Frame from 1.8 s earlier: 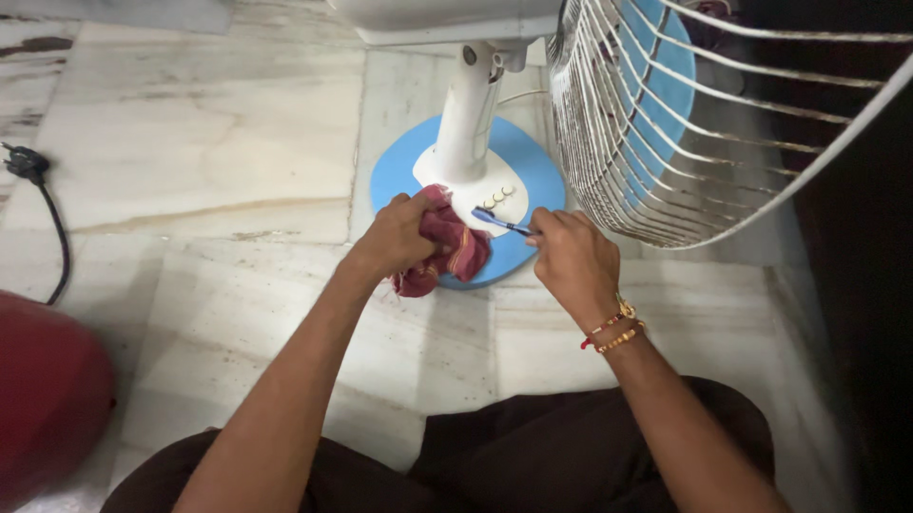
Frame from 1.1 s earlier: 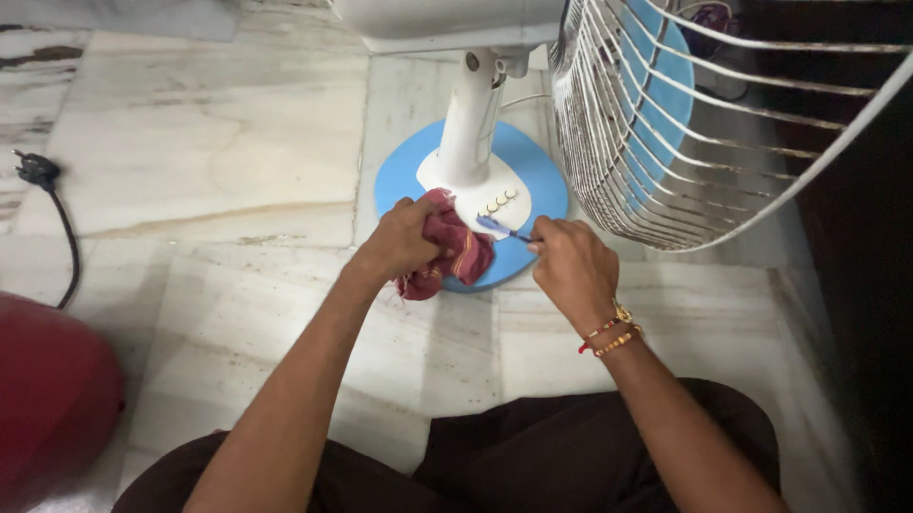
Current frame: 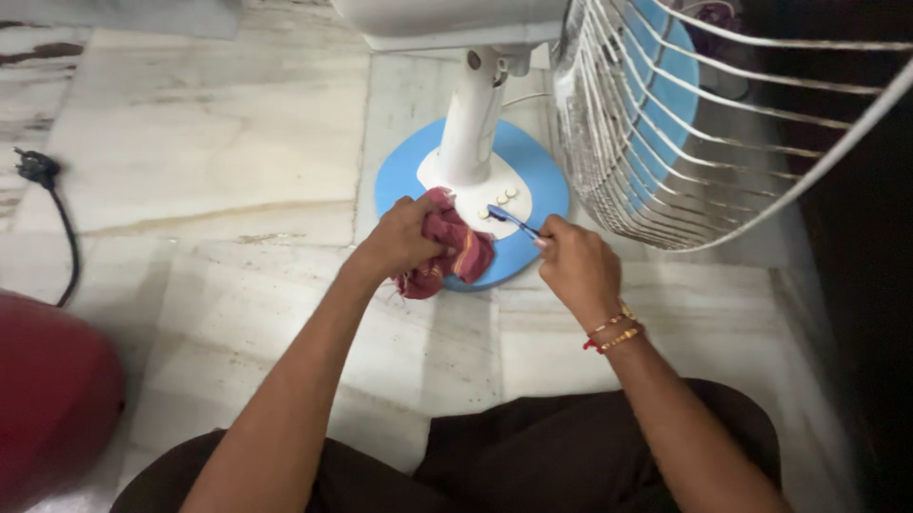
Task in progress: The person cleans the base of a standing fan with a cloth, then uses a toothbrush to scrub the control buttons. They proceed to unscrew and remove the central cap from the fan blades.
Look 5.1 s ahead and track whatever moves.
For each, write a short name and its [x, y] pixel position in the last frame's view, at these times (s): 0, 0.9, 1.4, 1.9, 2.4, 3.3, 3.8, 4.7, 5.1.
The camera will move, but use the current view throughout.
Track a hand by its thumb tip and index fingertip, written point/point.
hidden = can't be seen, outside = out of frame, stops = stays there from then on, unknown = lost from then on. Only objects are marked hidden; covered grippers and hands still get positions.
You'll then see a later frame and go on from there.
red cloth: [451, 249] [424, 339] [448, 346] stops
blue toothbrush: [534, 234] [547, 228] [540, 225] [547, 228] [550, 228] [553, 222] [543, 226] [542, 226] [550, 226]
left hand: [446, 252]/[445, 201] [432, 329]/[438, 299] [500, 254]/[480, 182] [498, 269]/[477, 196] [496, 272]/[479, 197] stops
right hand: [540, 242]/[545, 242] [553, 242]/[559, 231] [547, 240]/[551, 232] [563, 239]/[562, 232] [562, 233]/[559, 229] [562, 228]/[563, 224] [559, 235]/[555, 224] [561, 237]/[556, 224] [558, 237]/[562, 229]

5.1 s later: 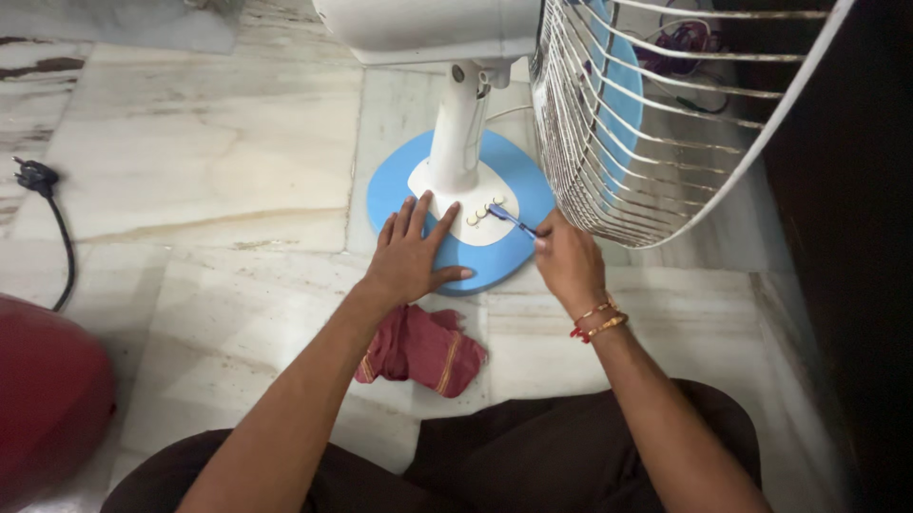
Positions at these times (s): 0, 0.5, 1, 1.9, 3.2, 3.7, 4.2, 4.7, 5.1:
right hand: [537, 242]/[540, 234] [525, 235]/[527, 225] [540, 239]/[540, 230] [543, 229]/[543, 220] [544, 222]/[537, 219] [547, 230]/[549, 224] stops

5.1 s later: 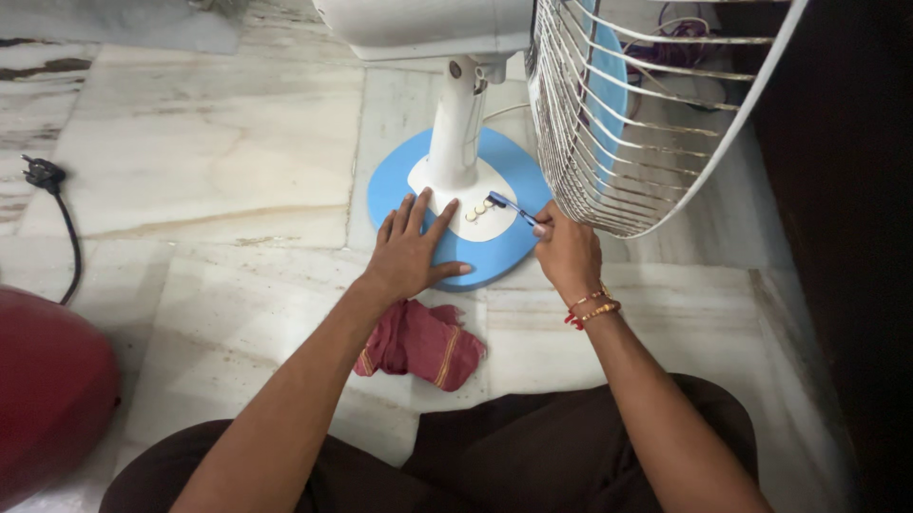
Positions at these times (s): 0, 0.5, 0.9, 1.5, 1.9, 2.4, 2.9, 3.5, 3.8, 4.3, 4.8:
blue toothbrush: [531, 221] [515, 249] [507, 252] [527, 228] [534, 225] [544, 220] [544, 192] [536, 185] [536, 183] [544, 196] [543, 233]
right hand: [537, 230]/[539, 225] [513, 255]/[521, 248] [496, 257]/[505, 253] [532, 238]/[534, 231] [542, 236]/[544, 225] [553, 228]/[559, 218] [567, 203]/[563, 186] [555, 191]/[558, 163] [558, 187]/[559, 162] [562, 199]/[562, 181] [547, 240]/[549, 233]

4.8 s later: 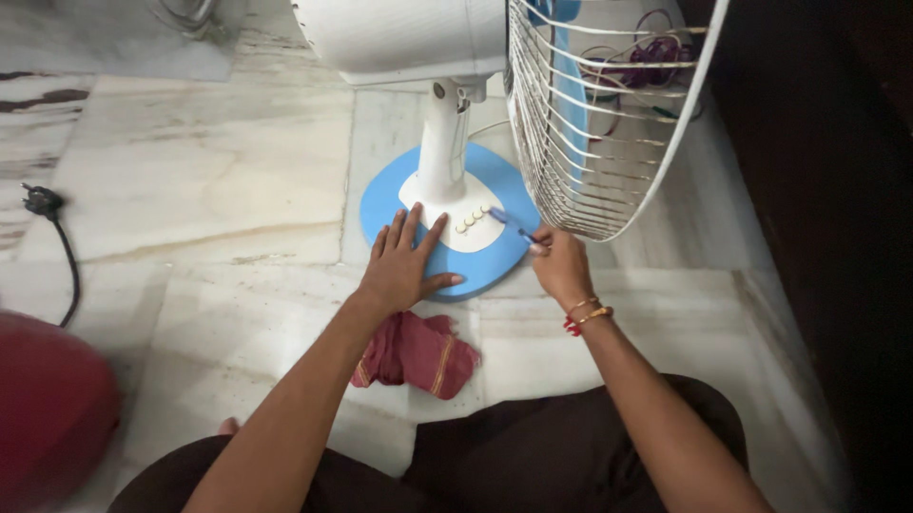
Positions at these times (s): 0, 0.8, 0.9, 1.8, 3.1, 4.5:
red cloth: [417, 353] [417, 353] [417, 353] [417, 353] [417, 353] [446, 341]
blue toothbrush: [531, 239] [525, 238] [536, 230] [606, 278] stops
left hand: [461, 282]/[442, 216] [462, 284]/[441, 217] [463, 284]/[442, 218] [474, 312]/[457, 248] [455, 309]/[405, 248] [438, 283]/[410, 302]
right hand: [535, 247]/[537, 240] [536, 245]/[537, 236] [542, 242]/[542, 234] [492, 276]/[474, 272] [502, 225]/[529, 194] [492, 261]/[485, 259]

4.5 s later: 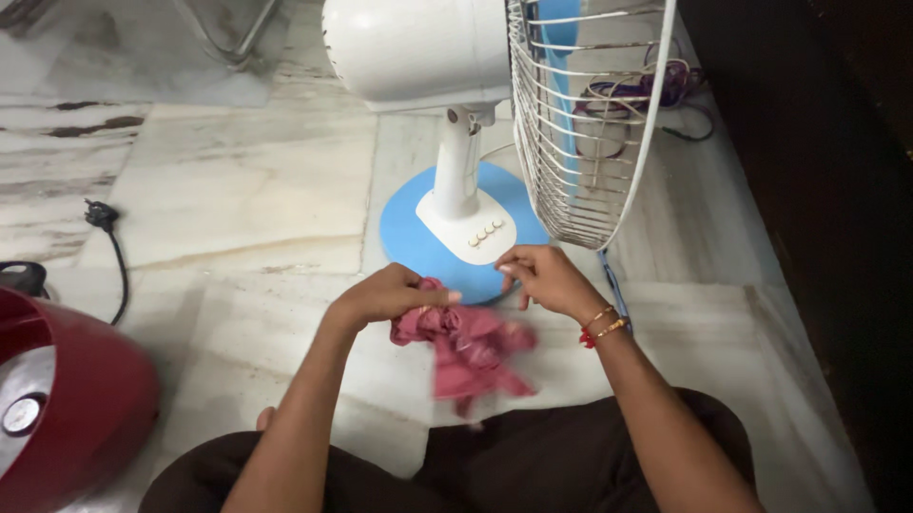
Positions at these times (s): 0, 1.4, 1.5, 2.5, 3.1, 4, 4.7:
red cloth: [459, 346] [430, 280] [424, 290] [489, 260] [491, 291] [507, 274] [504, 285]
left hand: [452, 290]/[426, 308] [445, 294]/[441, 285] [441, 302]/[437, 296] [447, 239]/[447, 239] [430, 233]/[433, 235] [437, 242]/[439, 245] [439, 247]/[439, 250]
right hand: [504, 272]/[497, 270] [473, 297]/[461, 252] [467, 315]/[453, 269] [492, 242]/[503, 199] [504, 288]/[485, 258] [505, 247]/[492, 216] [471, 280]/[459, 252]

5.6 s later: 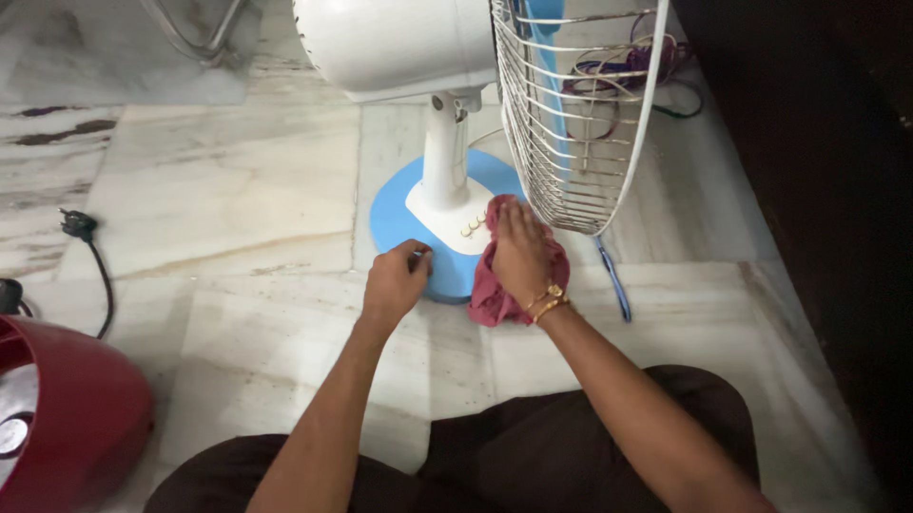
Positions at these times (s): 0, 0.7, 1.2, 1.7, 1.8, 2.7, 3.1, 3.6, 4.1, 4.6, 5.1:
red cloth: [509, 271] [501, 375] stops
blue and white table fan: [458, 121] [458, 121] [453, 120] [454, 120] [453, 120] [453, 114] [457, 89] [448, 75] [462, 99] [466, 103] [464, 119]
left hand: [428, 254]/[428, 251] [439, 267]/[412, 228] [468, 293]/[413, 242] [455, 303]/[407, 239] [445, 303]/[404, 234] [440, 297]/[405, 231] [390, 270]/[396, 209] [442, 265]/[397, 227] [411, 274]/[393, 225] [448, 306]/[406, 255] [422, 290]/[398, 250]
right hand: [506, 241]/[507, 206] [509, 268]/[528, 277] [502, 229]/[519, 200] [501, 239]/[517, 221] [498, 246]/[525, 221] [485, 241]/[517, 211] [447, 274]/[505, 228] [463, 261]/[496, 207] [447, 316]/[492, 247] [480, 301]/[506, 245] [493, 323]/[495, 275]

